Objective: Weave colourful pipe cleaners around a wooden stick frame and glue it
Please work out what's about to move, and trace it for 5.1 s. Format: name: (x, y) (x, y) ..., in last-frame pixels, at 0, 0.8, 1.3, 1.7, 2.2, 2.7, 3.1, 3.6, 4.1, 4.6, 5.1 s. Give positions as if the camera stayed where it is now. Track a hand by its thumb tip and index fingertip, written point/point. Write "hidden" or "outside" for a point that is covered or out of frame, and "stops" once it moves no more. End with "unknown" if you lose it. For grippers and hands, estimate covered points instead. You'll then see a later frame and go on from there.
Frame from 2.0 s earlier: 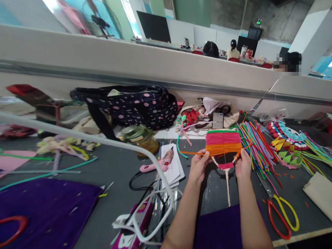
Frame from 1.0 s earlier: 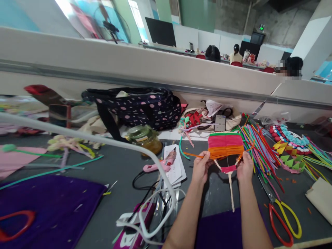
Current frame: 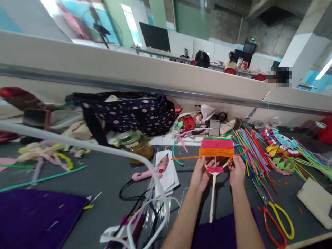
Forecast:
stick frame woven with pink, orange and green pipe cleaners: (216, 153) (212, 157) (213, 158) (212, 157) (213, 157) (214, 157) (217, 160) (230, 162) (230, 175) (227, 174) (222, 176)
red pipe cleaner: hidden hidden hidden (255, 187) (239, 184) (234, 175) (246, 181) (255, 173) (242, 163) (234, 160) (232, 155)
left hand: (206, 157)/(207, 155) (202, 156)/(206, 148) (203, 158)/(206, 149) (201, 159)/(203, 149) (203, 159)/(205, 149) (204, 159)/(208, 152) (213, 171)/(218, 158) (215, 172)/(218, 158) (214, 161)/(217, 154) (223, 159)/(227, 155) (213, 156)/(215, 155)
right hand: (235, 156)/(234, 160) (254, 155)/(254, 156) (257, 149)/(257, 151) (245, 150)/(245, 151) (238, 153)/(237, 157) (235, 153)/(234, 155) (239, 150)/(238, 149) (249, 151)/(249, 149) (238, 158)/(237, 160) (233, 158)/(230, 160) (242, 158)/(239, 156)

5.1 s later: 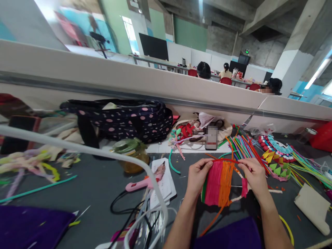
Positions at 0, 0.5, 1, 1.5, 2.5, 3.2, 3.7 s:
stick frame woven with pink, orange and green pipe cleaners: (222, 183) (219, 183) (220, 182) (225, 177) (225, 179) (224, 179) (220, 180)
left hand: (213, 163)/(215, 162) (210, 162)/(211, 161) (211, 161)/(211, 159) (210, 162)/(210, 163) (210, 164)/(210, 165) (211, 166)/(212, 164) (209, 162)/(208, 161)
right hand: (241, 164)/(238, 163) (237, 169)/(234, 170) (235, 166)/(234, 169) (240, 162)/(239, 164) (242, 164)/(242, 165) (242, 166)/(240, 168) (235, 164)/(234, 167)

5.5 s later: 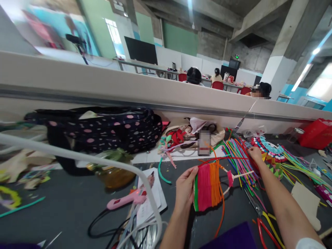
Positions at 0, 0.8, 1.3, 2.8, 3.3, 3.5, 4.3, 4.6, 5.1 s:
red pipe cleaner: (223, 158) (215, 163) (214, 164) (223, 163) (220, 166) (220, 166) (219, 165) (219, 165) (213, 164)
red pipe cleaner: (244, 152) (224, 159) (222, 160) (229, 163) (228, 162) (230, 165) (229, 164) (229, 163) (226, 160)
left hand: (199, 169)/(198, 167) (202, 170)/(201, 168) (202, 170)/(200, 165) (203, 171)/(202, 168) (205, 172)/(204, 169) (204, 172)/(204, 170) (202, 171)/(201, 168) (202, 172)/(203, 168) (198, 170)/(198, 167)

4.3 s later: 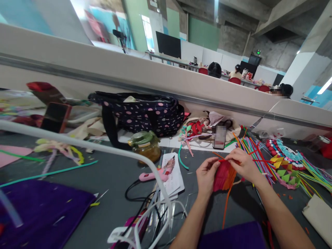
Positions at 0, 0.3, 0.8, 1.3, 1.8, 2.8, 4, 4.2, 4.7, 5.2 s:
stick frame woven with pink, orange and green pipe cleaners: (225, 176) (225, 177) (226, 176) (226, 176) (225, 176) (224, 175) (234, 179) stops
red pipe cleaner: (236, 160) (236, 160) (230, 158) (229, 157) (230, 155) (228, 155) (239, 165) (240, 168) (240, 172) (239, 173)
red pipe cleaner: (246, 161) (246, 160) (243, 157) (234, 157) (234, 155) (233, 155) (243, 165) (244, 168) (243, 172) (242, 173)
left hand: (219, 163)/(218, 159) (219, 163)/(220, 160) (215, 161)/(214, 159) (214, 161)/(213, 158) (212, 160)/(210, 157) (211, 159)/(208, 157) (224, 168)/(226, 166) (223, 171)/(230, 168) (229, 174)/(232, 169) (229, 173)/(231, 173)
right hand: (230, 160)/(225, 161) (230, 161)/(224, 161) (233, 159)/(228, 154) (237, 158)/(234, 158) (239, 158)/(235, 155) (235, 157)/(233, 160) (246, 166)/(246, 167) (248, 170)/(247, 172) (246, 174)/(245, 175) (247, 175)/(245, 176)

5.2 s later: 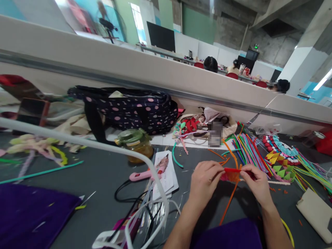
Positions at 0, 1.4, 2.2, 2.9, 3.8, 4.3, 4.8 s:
stick frame woven with pink, orange and green pipe cleaners: (230, 176) (223, 182) (221, 181) (217, 179) (220, 176) stops
red pipe cleaner: (234, 171) (231, 162) (230, 161) (230, 158) (231, 151) stops
red pipe cleaner: (238, 171) (235, 163) (234, 162) (233, 159) (236, 151) stops
left hand: (224, 171)/(226, 171) (216, 164)/(215, 162) (212, 162)/(209, 159) (207, 159)/(204, 157) stops
right hand: (242, 173)/(240, 174) (239, 164)/(236, 167) (241, 165)/(234, 166) (243, 169)/(237, 165) (249, 156)/(247, 150) (248, 157)/(245, 150) (249, 161)/(247, 157)

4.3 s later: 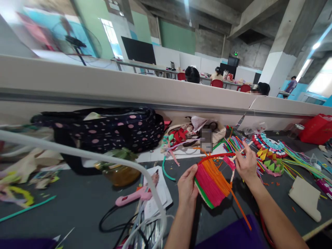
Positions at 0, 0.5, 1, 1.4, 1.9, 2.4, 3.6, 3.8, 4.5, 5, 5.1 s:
stick frame woven with pink, orange and green pipe cleaners: (214, 182) (215, 180) (215, 181) (214, 180) (216, 189) (216, 187) (216, 192) (216, 190) (214, 181) stops
red pipe cleaner: (221, 156) (221, 156) (222, 157) (222, 156) (227, 165) (226, 165) (234, 174) (233, 172) (228, 158) (226, 158) (225, 158)
red pipe cleaner: (225, 155) (225, 156) (226, 157) (226, 156) (233, 163) (231, 166) (238, 166) (235, 160) (230, 154) (227, 154) (228, 151)
left hand: (198, 166)/(195, 165) (198, 166)/(195, 165) (198, 166)/(195, 165) (198, 166)/(195, 165) (204, 169)/(202, 166) (203, 168)/(201, 166) (206, 170)/(203, 167) (206, 169)/(203, 167) (202, 166)/(199, 164) stops
right hand: (238, 157)/(234, 151) (239, 161)/(236, 158) (235, 160)/(234, 161) (236, 161)/(233, 162) (248, 163)/(243, 162) (249, 170)/(245, 168) (254, 182)/(251, 187) (253, 178)/(250, 184) (247, 159)/(242, 148) (237, 162)/(233, 160) (237, 161)/(231, 155)

